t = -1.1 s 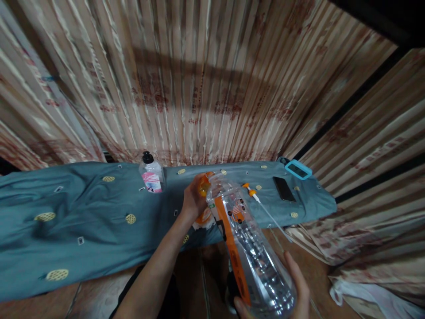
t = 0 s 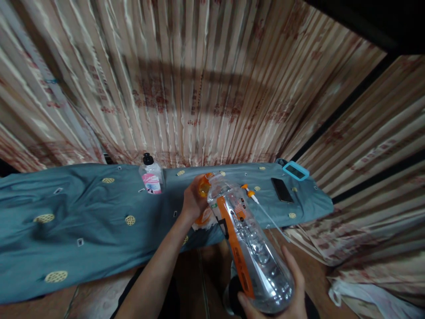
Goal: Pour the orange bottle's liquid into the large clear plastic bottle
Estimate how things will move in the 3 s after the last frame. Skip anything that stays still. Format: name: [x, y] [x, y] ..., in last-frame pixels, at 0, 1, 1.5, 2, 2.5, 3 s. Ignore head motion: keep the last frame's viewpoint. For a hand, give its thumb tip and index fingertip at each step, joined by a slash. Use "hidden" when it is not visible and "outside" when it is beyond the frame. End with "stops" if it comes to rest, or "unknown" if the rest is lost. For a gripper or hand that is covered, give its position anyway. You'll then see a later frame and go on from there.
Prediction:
large clear plastic bottle with orange label: [250, 248] [251, 242] [251, 240] [251, 234] [252, 239] [250, 238]
right hand: [244, 282]/[285, 250] [248, 276]/[279, 242] [247, 281]/[282, 244] [252, 274]/[281, 238] [251, 280]/[282, 243] [250, 278]/[279, 242]

